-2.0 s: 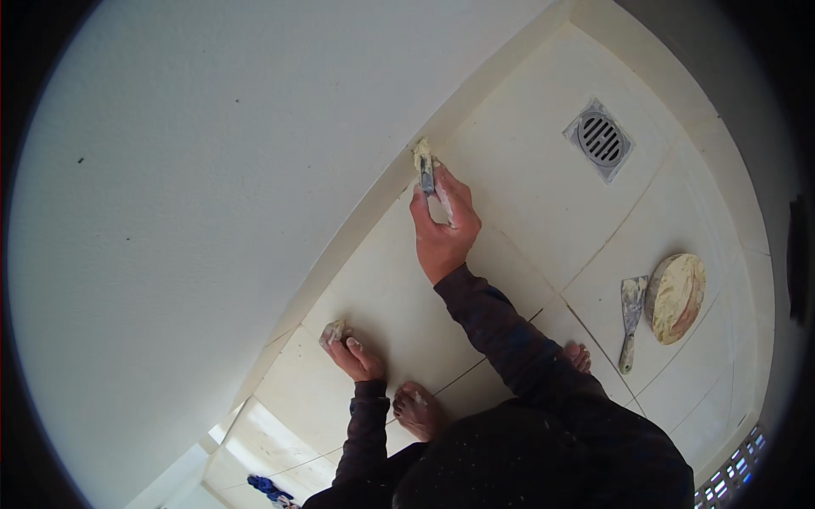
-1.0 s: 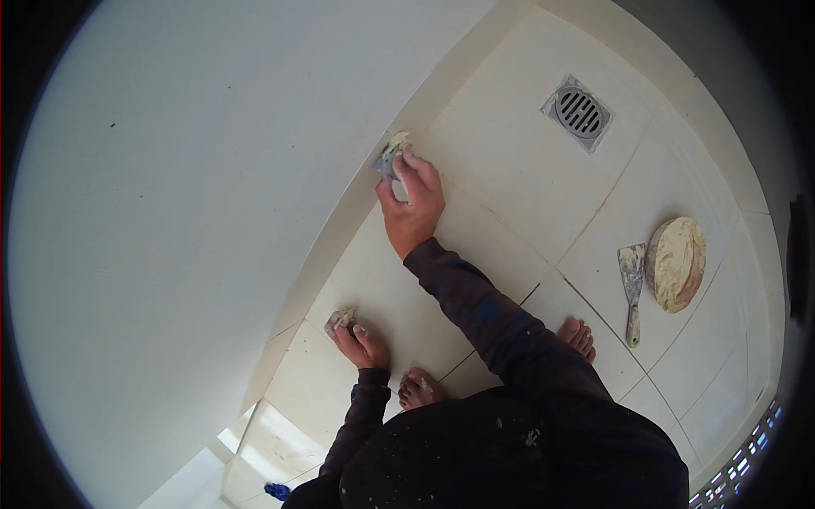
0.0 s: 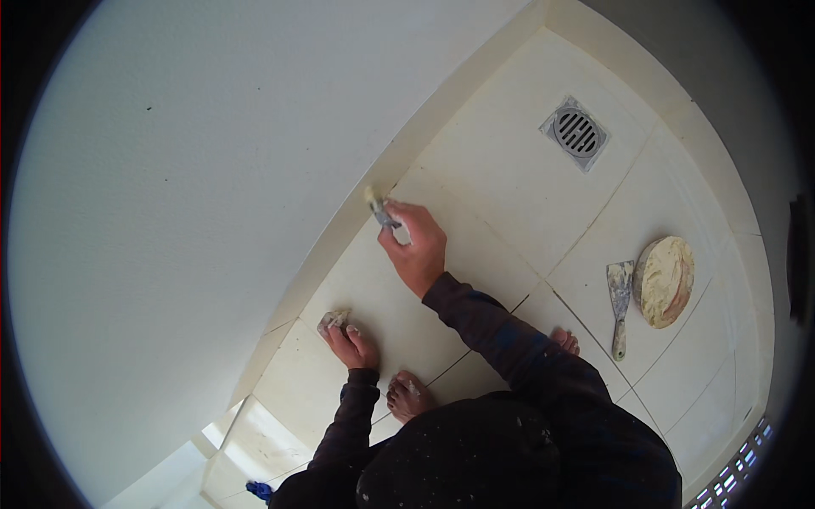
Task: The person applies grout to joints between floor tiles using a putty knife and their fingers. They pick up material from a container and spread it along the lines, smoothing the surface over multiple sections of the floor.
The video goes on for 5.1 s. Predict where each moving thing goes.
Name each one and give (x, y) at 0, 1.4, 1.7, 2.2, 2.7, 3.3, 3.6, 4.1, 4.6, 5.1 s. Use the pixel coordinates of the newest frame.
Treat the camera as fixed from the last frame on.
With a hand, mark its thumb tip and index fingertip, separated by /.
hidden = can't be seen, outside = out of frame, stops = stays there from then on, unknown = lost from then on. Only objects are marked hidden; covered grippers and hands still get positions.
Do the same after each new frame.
small square grout scraper: (379, 210) (346, 261) (449, 132) (383, 216) (417, 169) (486, 115) (461, 137) (387, 240) (416, 293) (392, 297)
putty knife with handle: (620, 304) (620, 304) (620, 304) (620, 304) (620, 304) (620, 304) (620, 304) (620, 304) (620, 304) (463, 234)
left hand: (351, 328)/(346, 320) (352, 327)/(346, 318) (353, 326)/(349, 318) (351, 326)/(344, 318) (354, 326)/(349, 319) (352, 327)/(348, 319) (351, 329)/(348, 321) (350, 325)/(347, 317) (421, 308)/(425, 301) (396, 312)/(402, 309)
right hand: (394, 226)/(396, 206) (362, 261)/(355, 250) (454, 151)/(453, 138) (397, 221)/(392, 209) (433, 177)/(426, 164) (482, 116)/(505, 107) (462, 134)/(484, 128) (394, 235)/(410, 221) (586, 314)/(610, 295) (501, 275)/(494, 245)

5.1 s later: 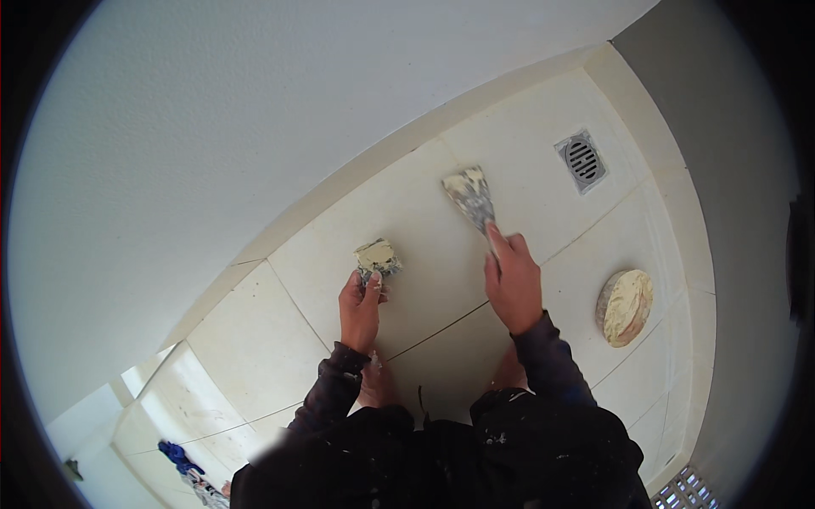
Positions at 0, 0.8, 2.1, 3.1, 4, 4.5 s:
small square grout scraper: (377, 258) (367, 264) (292, 331) (284, 472) (282, 451) (279, 444)
putty knife with handle: (476, 209) (441, 177) (433, 189) (306, 300) (294, 286) (277, 299)
left hand: (378, 274)/(383, 274) (367, 279)/(374, 280) (296, 345)/(303, 340) (290, 483)/(290, 479) (287, 465)/(287, 459) (283, 456)/(284, 451)
right hand: (496, 258)/(496, 229) (455, 224)/(449, 199) (429, 229)/(453, 196) (312, 327)/(314, 321) (298, 306)/(300, 299) (280, 318)/(282, 317)

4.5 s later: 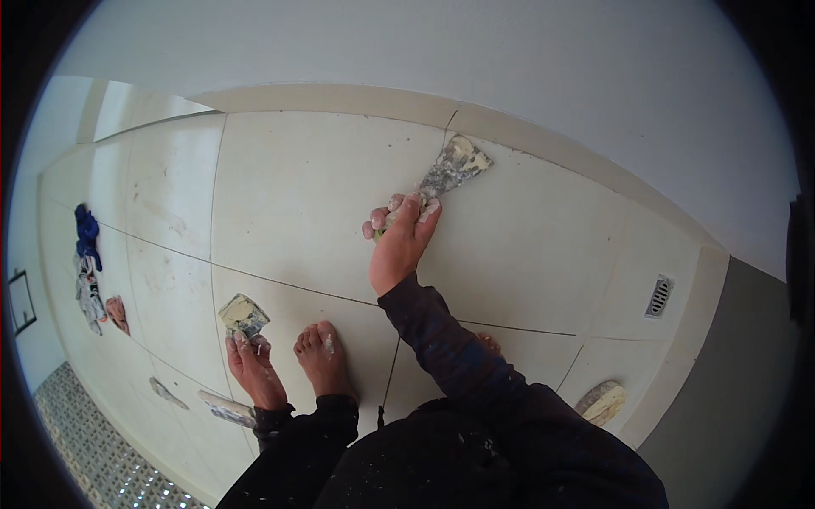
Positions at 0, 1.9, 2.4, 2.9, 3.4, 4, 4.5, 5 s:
small square grout scraper: (243, 317) (250, 305) (328, 274) (540, 311) (598, 350) (614, 297) (609, 330) (610, 336)
putty knife with handle: (441, 178) (442, 163) (520, 283) (537, 313) stops
small grout-stained rag: hidden hidden hidden hidden (520, 284) (599, 258) (594, 279) (596, 306)
left hand: (239, 335)/(243, 329) (245, 324)/(251, 315) (316, 292)/(322, 282) (508, 311)/(508, 304) (510, 298)/(523, 290) (585, 285)/(602, 274) (570, 321)/(593, 303) (581, 335)/(598, 315)
right hand: (410, 196)/(408, 195) (431, 201)/(438, 178) (517, 313)/(536, 295) (533, 320)/(525, 304) (574, 366)/(578, 352) (602, 315)/(600, 298) (604, 340)/(598, 315) (600, 348)/(593, 329)

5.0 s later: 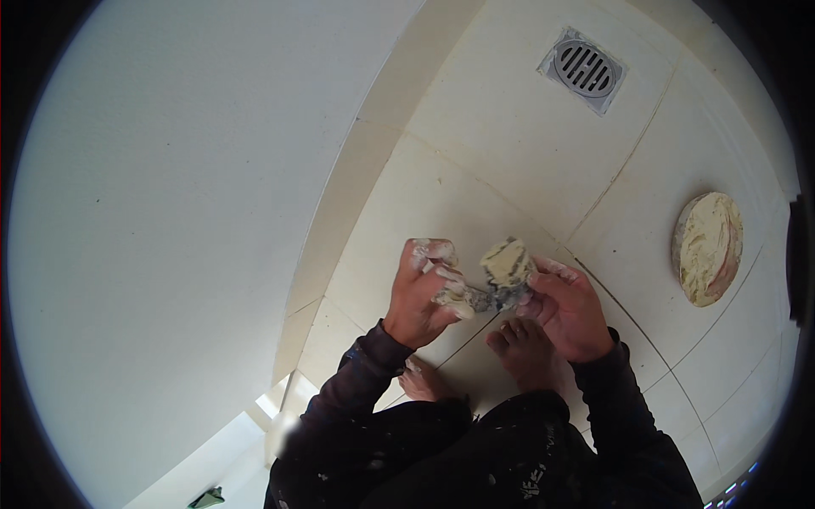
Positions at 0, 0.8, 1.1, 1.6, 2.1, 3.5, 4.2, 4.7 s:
small square grout scraper: (508, 270) (560, 270) (578, 301) (607, 322) (594, 326) stops
putty knife with handle: (481, 302) (481, 302) (481, 302) (481, 302) (481, 302) (480, 294) (506, 314) (513, 315)
round tub of grout: (707, 248) (707, 248) (707, 248) (707, 248) (709, 248) (397, 263) (396, 262) (440, 242)
small grout-stained rag: (446, 282) (374, 194) (340, 263) (379, 224) (420, 263) hidden hidden hidden
left hand: (472, 311)/(465, 279) (368, 221)/(373, 194) (341, 288)/(339, 270) (378, 253)/(383, 227) (413, 278)/(416, 267) (421, 300)/(407, 269) (415, 303)/(402, 285) (379, 231)/(376, 209)
right hand: (531, 279)/(510, 267) (586, 276)/(573, 257) (598, 302)/(594, 282) (625, 316)/(624, 298) (694, 289)/(688, 278) (507, 309)/(502, 288) (525, 317)/(532, 292) (513, 249)/(514, 244)

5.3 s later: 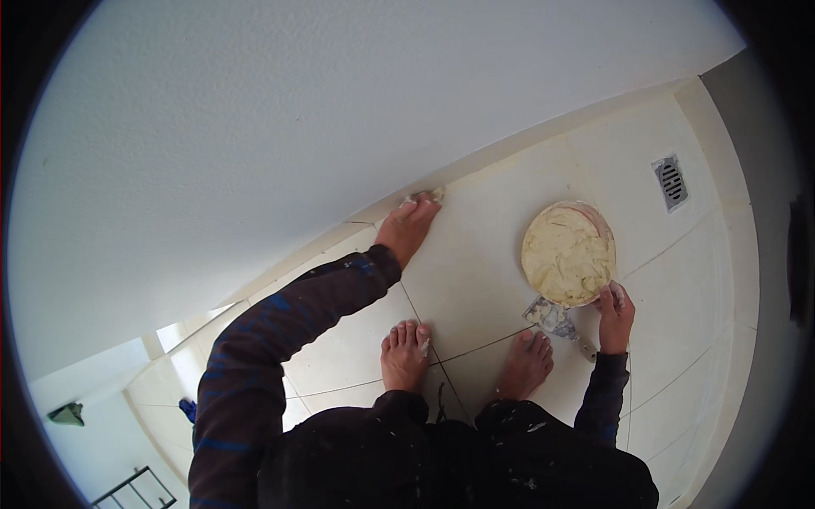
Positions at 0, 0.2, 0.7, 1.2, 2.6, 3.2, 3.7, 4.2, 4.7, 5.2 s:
small grout-stained rag: (430, 196) (368, 226) (512, 159) hidden (497, 166) (372, 235) (349, 251) (476, 173) (353, 244) (363, 231)
left hand: (415, 224)/(426, 204) (358, 254)/(368, 233) (505, 186)/(511, 167) (398, 229)/(395, 216) (484, 185)/(499, 164) (357, 266)/(373, 237) (346, 270)/(355, 245) (461, 199)/(477, 178) (345, 275)/(356, 246) (347, 258)/(362, 232)
right hand: (605, 289)/(601, 283) (605, 292)/(600, 285) (603, 293)/(592, 292) (607, 303)/(597, 297) (600, 313)/(590, 305) (594, 307)/(585, 304) (590, 306)/(580, 304) (591, 308)/(580, 304) (596, 305)/(586, 305) (584, 310)/(586, 298)

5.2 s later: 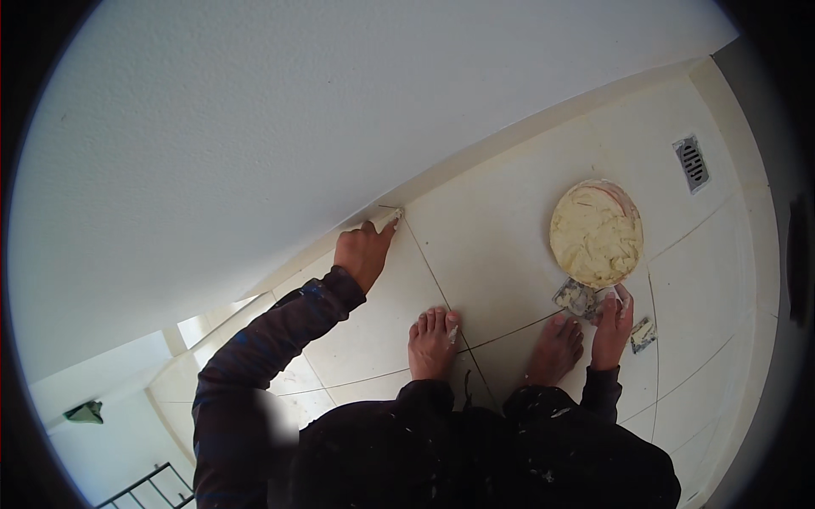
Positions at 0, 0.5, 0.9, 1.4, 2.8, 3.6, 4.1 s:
small grout-stained rag: (390, 218) (386, 212) (379, 211) (404, 227) (481, 242) (549, 252) (405, 222)
left hand: (374, 245)/(388, 219) (377, 234)/(391, 215) (371, 232)/(385, 211) (398, 226)/(410, 216) (484, 265)/(490, 239) (542, 282)/(557, 265) (394, 228)/(402, 221)

